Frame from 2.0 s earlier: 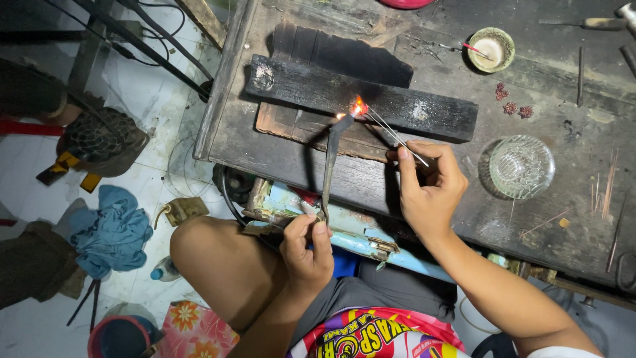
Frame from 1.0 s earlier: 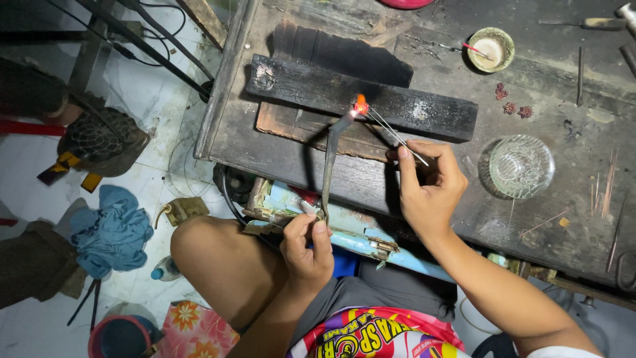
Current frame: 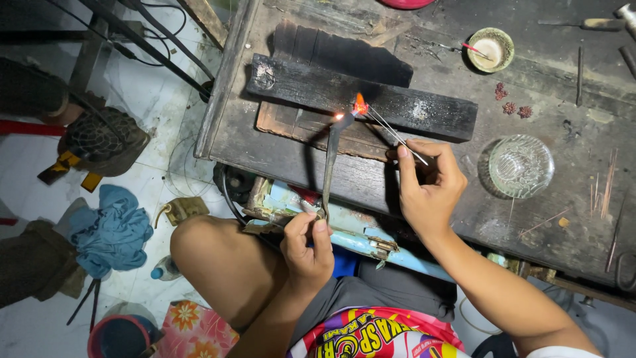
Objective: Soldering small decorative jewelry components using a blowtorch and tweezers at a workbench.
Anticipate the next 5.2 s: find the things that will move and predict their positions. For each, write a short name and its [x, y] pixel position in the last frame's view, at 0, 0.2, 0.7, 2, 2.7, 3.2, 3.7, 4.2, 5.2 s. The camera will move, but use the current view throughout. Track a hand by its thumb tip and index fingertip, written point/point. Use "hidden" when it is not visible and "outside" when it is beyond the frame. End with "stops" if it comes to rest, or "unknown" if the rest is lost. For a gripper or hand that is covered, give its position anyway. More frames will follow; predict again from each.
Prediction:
blowtorch with bent nozzle: [329, 169] [329, 169] [329, 169] [316, 168] [325, 166] [254, 172] outside hidden hidden
metal tweezers: [397, 137] [397, 137] [398, 137] [399, 136] [399, 136] [422, 139] [425, 138] [420, 120] [386, 162]
left hand: [319, 221]/[316, 215] [319, 222]/[315, 214] [318, 221]/[315, 214] [314, 224]/[309, 216] [317, 224]/[311, 216] [255, 221]/[252, 212] [12, 111]/outside [201, 22]/[202, 10] [186, 167]/[188, 171]
right hand: [404, 146]/[410, 149] [404, 147]/[411, 149] [403, 147]/[412, 149] [401, 146]/[409, 148] [407, 147]/[413, 148] [429, 150]/[433, 150] [429, 157]/[435, 168] [422, 148]/[431, 163] [393, 183]/[405, 198]

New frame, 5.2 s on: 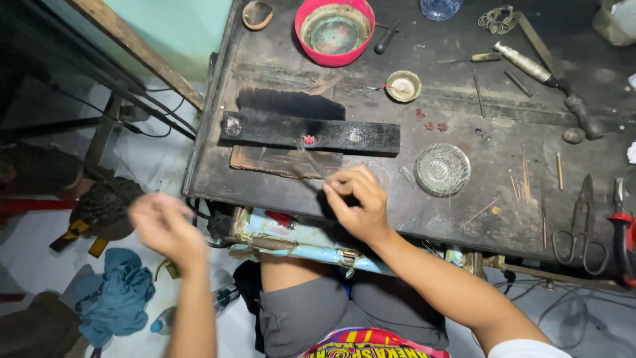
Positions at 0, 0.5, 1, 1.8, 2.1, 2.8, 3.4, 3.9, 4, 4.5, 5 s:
metal tweezers: [316, 169] [300, 205] [279, 123] [279, 128] [274, 124] stops
left hand: [169, 196]/[171, 199] [287, 193]/[298, 197] [262, 122]/[270, 121] [267, 126]/[274, 128] [258, 120]/[266, 124] [255, 122]/[264, 125] stops
right hand: [324, 184]/[335, 195] [300, 220]/[302, 219] [285, 270]/[304, 262] [286, 266]/[301, 261] [294, 257]/[299, 240] [297, 271]/[303, 255] [300, 267]/[297, 252] stops

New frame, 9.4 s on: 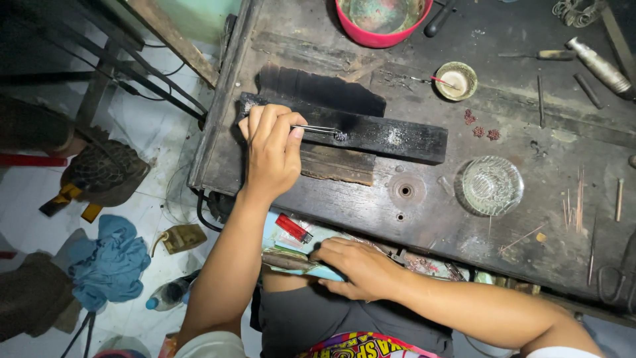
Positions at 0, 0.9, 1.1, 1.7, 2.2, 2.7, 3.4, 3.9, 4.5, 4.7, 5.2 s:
metal tweezers: [307, 127] [291, 111] [296, 113] [337, 175] [397, 204] [393, 202] [392, 201] [392, 202] [389, 204] [383, 194] [316, 214]
round patterned glass dish: [491, 185] [491, 185] [492, 192] [455, 193] [420, 199] [414, 203] [414, 203] [413, 203] [410, 207] [423, 204] [435, 200]
left hand: [297, 129]/[303, 126] [280, 121]/[283, 116] [285, 120]/[284, 116] [346, 169]/[346, 169] [388, 207]/[387, 206] [384, 203]/[385, 203] [384, 204]/[386, 201] [383, 204]/[385, 202] [381, 207]/[385, 201] [366, 189]/[371, 190] [306, 214]/[311, 214]
right hand: [323, 282]/[313, 262] [353, 272]/[350, 243] [476, 183]/[490, 165] [485, 174]/[481, 168] [450, 184]/[448, 176] [444, 187]/[443, 180] [443, 187]/[442, 180] [443, 187]/[442, 179] [449, 187]/[445, 182] [463, 186]/[454, 179] [466, 175]/[466, 171]

